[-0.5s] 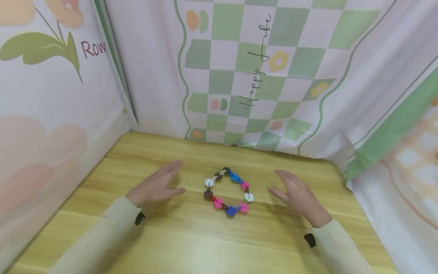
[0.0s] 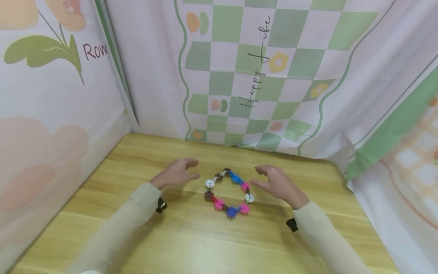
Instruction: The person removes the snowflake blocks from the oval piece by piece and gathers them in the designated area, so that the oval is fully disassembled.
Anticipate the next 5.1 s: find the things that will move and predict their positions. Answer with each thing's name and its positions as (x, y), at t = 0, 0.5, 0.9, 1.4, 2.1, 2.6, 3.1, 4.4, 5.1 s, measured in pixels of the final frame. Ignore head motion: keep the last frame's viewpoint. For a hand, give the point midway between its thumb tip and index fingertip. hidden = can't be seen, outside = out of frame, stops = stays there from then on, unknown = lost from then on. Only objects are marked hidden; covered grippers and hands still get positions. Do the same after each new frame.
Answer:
multicolored snowflake block chain: (232, 212) (232, 212) (232, 212) (233, 213) (237, 214) (237, 213) (233, 207) (246, 203) (248, 206)
brown snowflake block: (227, 170) (227, 170) (227, 170) (227, 171) (228, 164) (234, 163) (240, 163) (240, 164) (238, 168)
white snowflake block: (223, 174) (223, 174) (223, 174) (224, 171) (225, 167) (230, 167) (234, 166) (234, 170) (232, 173)
brown snowflake block: (219, 177) (219, 177) (219, 177) hidden hidden (224, 174) hidden (229, 172) (230, 178)
left hand: (209, 168) (222, 170) (227, 172) (232, 174) (233, 170) (239, 168) (244, 166) (250, 162) (251, 167)
right hand: (261, 175) (246, 172) (240, 172) (237, 173) (239, 167) (245, 168) (248, 170) (250, 169) (249, 173)

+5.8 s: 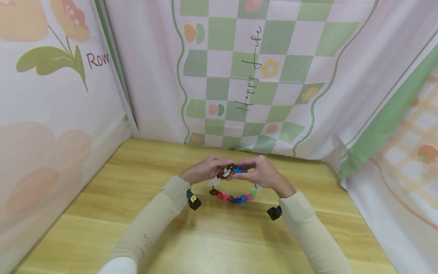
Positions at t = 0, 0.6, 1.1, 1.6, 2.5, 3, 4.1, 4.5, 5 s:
multicolored snowflake block chain: (238, 199) (237, 198) (232, 193) (229, 192) (229, 191) (228, 191) (229, 191) (230, 193) (230, 195)
brown snowflake block: (232, 167) (231, 164) (230, 159) (232, 153) (242, 149) (242, 149) (247, 151) stops
white snowflake block: (227, 172) (225, 168) (223, 164) (224, 157) (234, 154) (235, 154) (239, 154) (242, 153) (244, 152)
brown snowflake block: (221, 175) (219, 172) (217, 166) (218, 160) (227, 156) (227, 156) (231, 155) hidden hidden
left hand: (243, 168) (240, 165) (239, 161) (240, 156) (250, 152) (251, 152) (249, 156) (251, 155) (254, 156)
right hand: (242, 173) (246, 170) (252, 169) (258, 170) (263, 167) (252, 149) (257, 153) stops

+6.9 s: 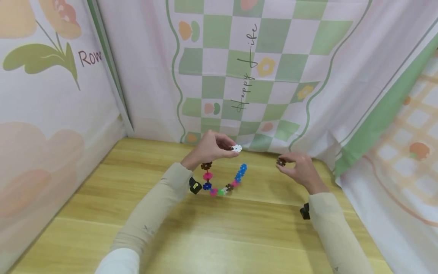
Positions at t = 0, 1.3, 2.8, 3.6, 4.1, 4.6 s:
multicolored snowflake block chain: (215, 192) (215, 190) (226, 191) (223, 195) (212, 193) (213, 192)
brown snowflake block: (281, 161) (282, 183) stops
white snowflake block: (237, 148) (241, 153) (243, 158) (239, 157) stops
left hand: (246, 152) (250, 155) (247, 162) (241, 161) stops
right hand: (287, 163) (287, 173) (253, 159) (250, 158) (244, 159) (244, 160)

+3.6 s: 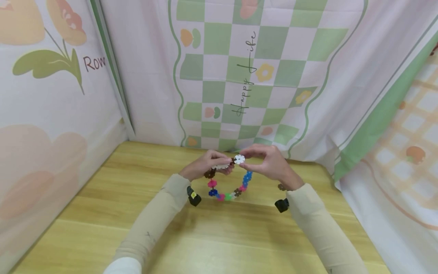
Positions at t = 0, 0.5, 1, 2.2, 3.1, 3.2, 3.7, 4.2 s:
multicolored snowflake block chain: (222, 197) (212, 195) stops
white snowflake block: (239, 159) (238, 160) (238, 161) (240, 159) (240, 158) (241, 158) (241, 158) (250, 152)
right hand: (249, 160) (244, 161) (244, 163) (246, 161) (246, 160) (247, 160) (248, 159) (257, 155)

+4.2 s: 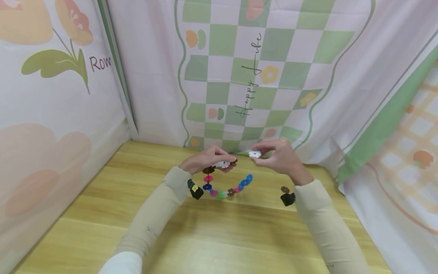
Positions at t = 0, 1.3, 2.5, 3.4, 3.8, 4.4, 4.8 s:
white snowflake block: (255, 154) (298, 196) (299, 201) stops
brown snowflake block: (233, 162) (229, 159) (233, 158) (233, 159) (237, 157) stops
white snowflake block: (224, 164) (221, 161) (224, 160) (224, 161) (228, 159) (232, 157) (232, 157)
right hand: (261, 156) (304, 199) (282, 171) (240, 159) (243, 158) (248, 155) (247, 155)

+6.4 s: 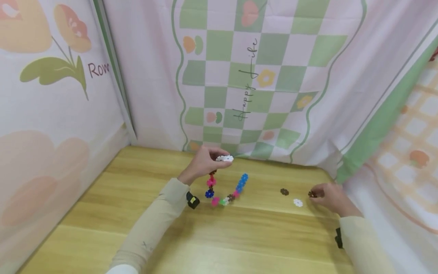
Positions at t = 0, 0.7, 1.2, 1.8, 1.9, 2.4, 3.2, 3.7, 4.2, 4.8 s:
multicolored snowflake block chain: (216, 201) (215, 200) (215, 200) (215, 199) (215, 199) (216, 200) (213, 199) (210, 198) (204, 200) (203, 200)
white snowflake block: (228, 158) (228, 160) (230, 162) (230, 162) (231, 162) (234, 164) (237, 166) (238, 166) (277, 167) (318, 212)
right hand: (318, 198) (316, 197) (270, 169) (239, 164) (239, 165) (243, 166) (242, 169) (244, 167) (282, 170) (322, 214)

